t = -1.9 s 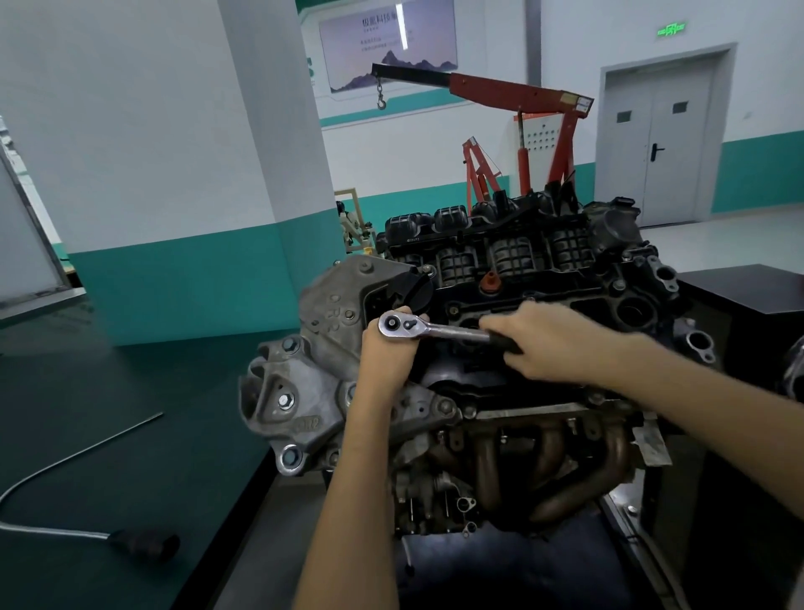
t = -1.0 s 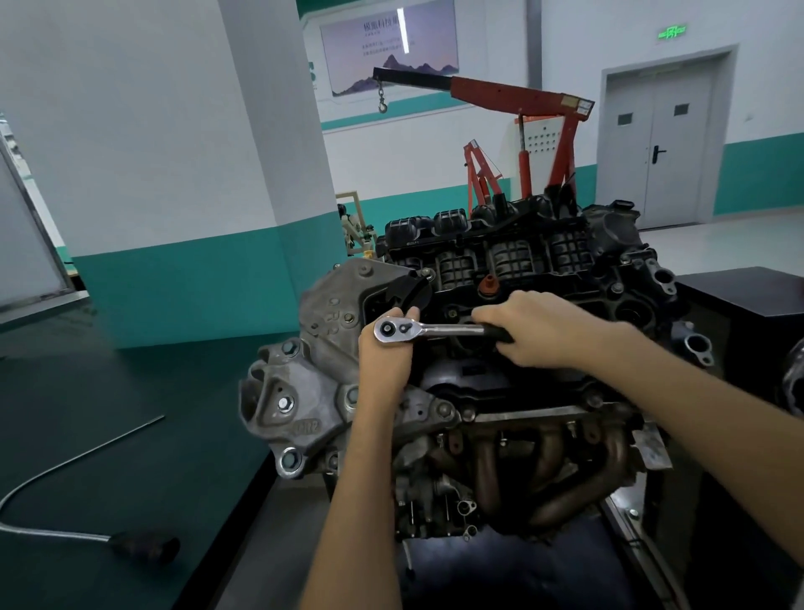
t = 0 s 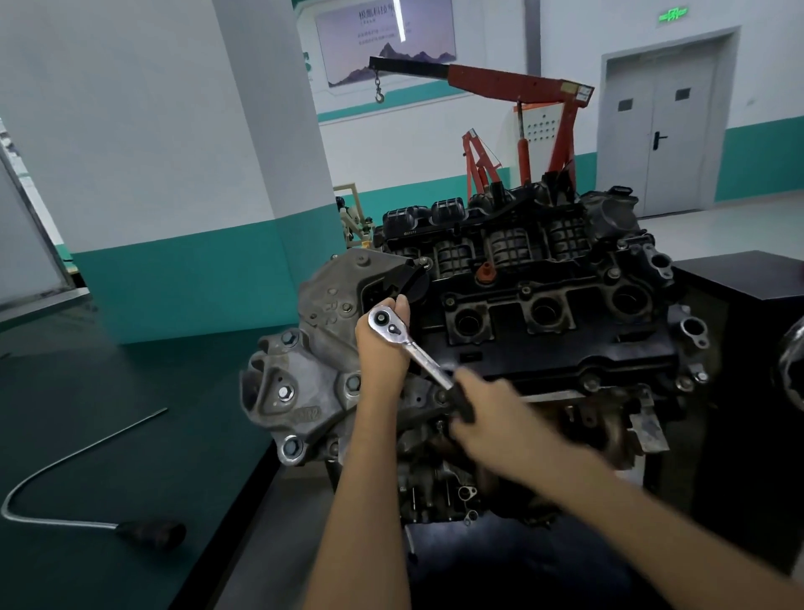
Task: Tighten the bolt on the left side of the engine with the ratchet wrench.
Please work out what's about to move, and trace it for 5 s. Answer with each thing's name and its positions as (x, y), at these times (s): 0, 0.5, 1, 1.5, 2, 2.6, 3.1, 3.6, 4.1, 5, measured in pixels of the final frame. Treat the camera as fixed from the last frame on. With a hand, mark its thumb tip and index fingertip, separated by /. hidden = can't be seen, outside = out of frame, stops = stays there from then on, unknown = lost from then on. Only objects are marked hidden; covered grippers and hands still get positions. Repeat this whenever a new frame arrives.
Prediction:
chrome ratchet wrench with black grip: (427, 363) (449, 316) (405, 377) (435, 346) (444, 331) (400, 379) (438, 343) (442, 345) (407, 377) (416, 372)
left hand: (403, 296)/(395, 325) (415, 298)/(403, 332) (402, 297)/(394, 326) (403, 297)/(395, 323) (413, 304)/(401, 332) (400, 298)/(400, 324) (403, 297)/(394, 323) (416, 307)/(406, 329) (406, 297)/(395, 324) (407, 299)/(395, 328)
right hand: (453, 416)/(449, 397) (495, 328)/(467, 312) (410, 438)/(405, 415) (476, 384)/(473, 366) (495, 364)/(482, 356) (395, 443)/(396, 414) (476, 373)/(468, 354) (484, 384)/(471, 372) (408, 439)/(411, 416) (434, 427)/(430, 404)

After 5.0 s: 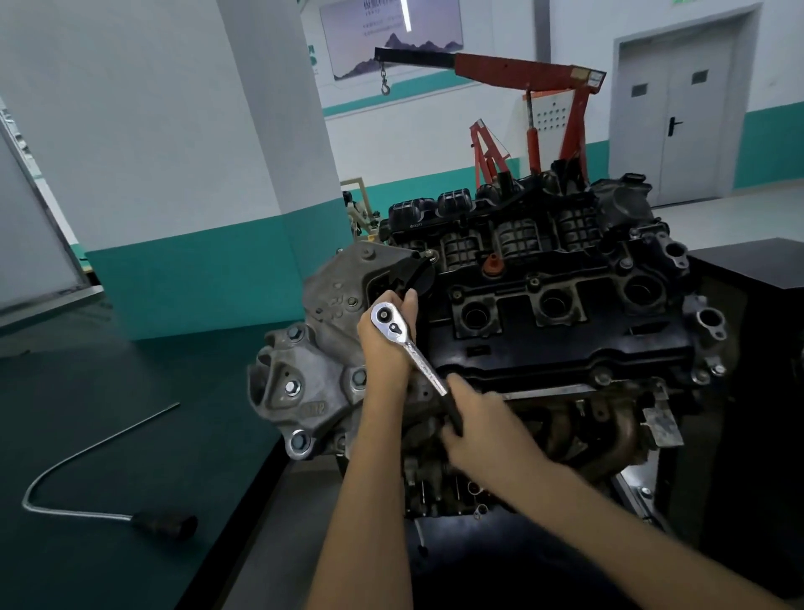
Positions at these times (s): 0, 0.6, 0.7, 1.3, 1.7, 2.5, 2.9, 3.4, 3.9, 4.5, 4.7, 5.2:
chrome ratchet wrench with black grip: (422, 366) (432, 352) (415, 368) (439, 341) (432, 357) (430, 359) (445, 322) (442, 345) (421, 364) (448, 320) (425, 363) (457, 312)
right hand: (441, 420)/(436, 397) (457, 403)/(458, 387) (424, 431)/(422, 413) (476, 379)/(475, 360) (456, 418)/(452, 395) (455, 421)/(451, 406) (493, 339)/(483, 328) (482, 393)/(473, 384) (434, 427)/(429, 409) (496, 328)/(479, 311) (442, 424)/(443, 402) (505, 324)/(481, 306)

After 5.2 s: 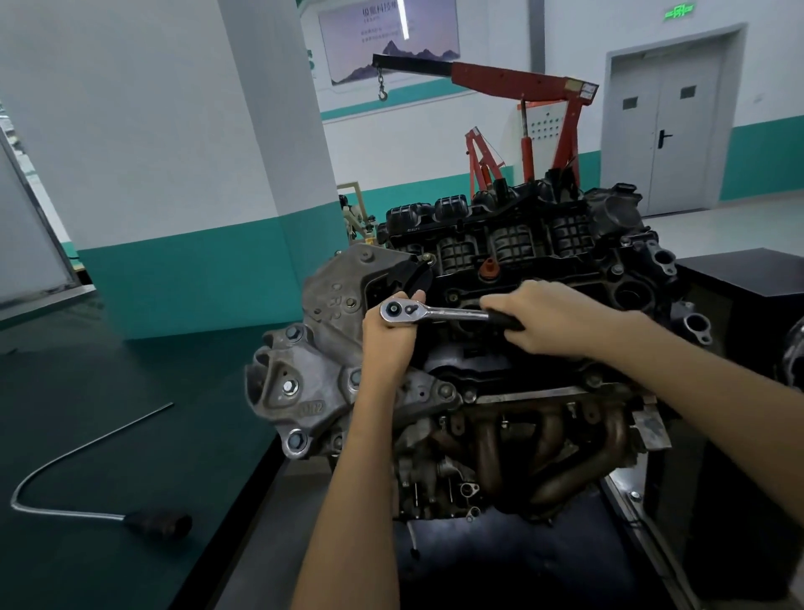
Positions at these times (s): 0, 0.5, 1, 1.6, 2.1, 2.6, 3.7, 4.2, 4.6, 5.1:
chrome ratchet wrench with black grip: (454, 314) (410, 371) (429, 360) (450, 315) (422, 364) (432, 355) (419, 367) (438, 346) (437, 347) (412, 367)
right hand: (500, 326)/(477, 309) (415, 435)/(414, 407) (449, 424)/(456, 404) (501, 325)/(482, 308) (418, 424)/(431, 422) (447, 402)/(465, 404) (427, 424)/(426, 413) (465, 389)/(470, 382) (468, 390)/(465, 381) (417, 425)/(417, 404)

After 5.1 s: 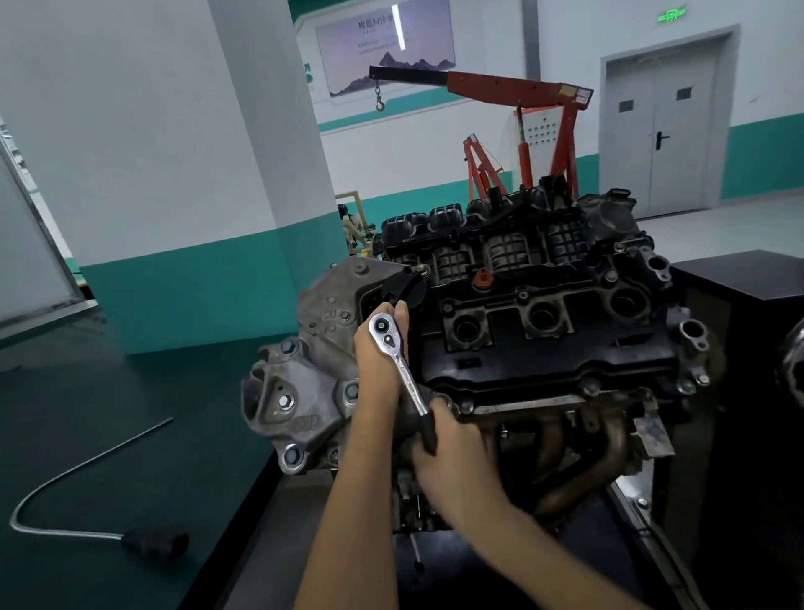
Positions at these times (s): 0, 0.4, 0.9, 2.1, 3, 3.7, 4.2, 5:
chrome ratchet wrench with black grip: (407, 380) (446, 334) (401, 382) (442, 324) (438, 326) (442, 333) (407, 382) (409, 379)
left hand: (403, 302)/(394, 330) (415, 308)/(406, 341) (400, 303)/(397, 331) (408, 302)/(404, 336) (404, 299)/(397, 330) stops
right hand: (412, 439)/(412, 417) (492, 358)/(476, 351) (404, 446)/(397, 428) (490, 336)/(468, 330) (487, 340)/(472, 335) (491, 356)/(483, 356) (417, 445)/(406, 425) (420, 441)/(413, 426)

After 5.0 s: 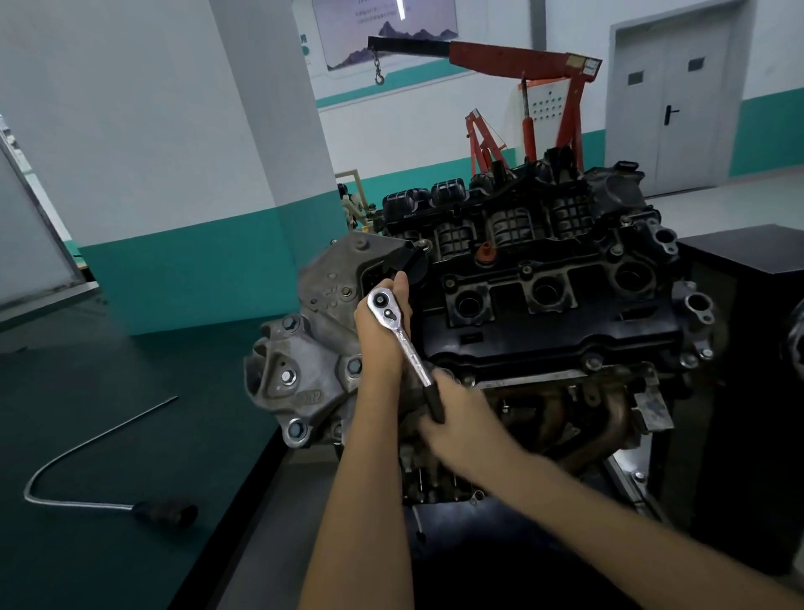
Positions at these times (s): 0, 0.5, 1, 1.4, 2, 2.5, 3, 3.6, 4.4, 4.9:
chrome ratchet wrench with black grip: (411, 353) (427, 342) (444, 313) (410, 356) (441, 307) (428, 346) (420, 353) (443, 308) (440, 312) (431, 338)
right hand: (422, 414)/(416, 399) (450, 397)/(452, 386) (491, 343)/(481, 334) (413, 419)/(415, 406) (491, 328)/(488, 320) (448, 404)/(445, 389) (432, 411)/(435, 396) (489, 323)/(477, 311) (488, 331)/(479, 322) (468, 387)/(457, 369)

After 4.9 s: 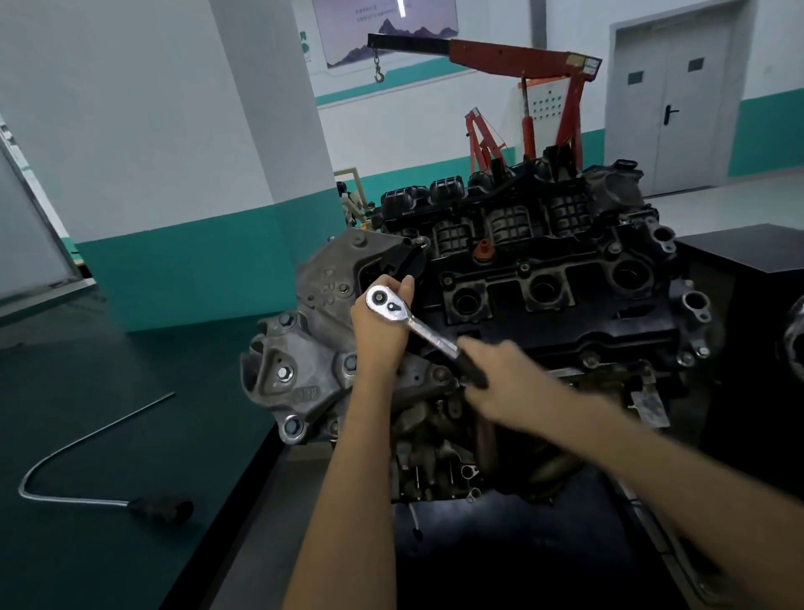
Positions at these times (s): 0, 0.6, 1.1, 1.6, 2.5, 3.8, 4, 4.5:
chrome ratchet wrench with black grip: (428, 335) (401, 357) (427, 332) (444, 308) (443, 302) (423, 341) (445, 292) (400, 357)
right hand: (465, 384)/(454, 366) (407, 416)/(407, 397) (464, 377)/(460, 361) (495, 335)/(479, 325) (496, 323)/(485, 316) (453, 399)/(449, 388) (501, 307)/(488, 300) (400, 421)/(396, 400)

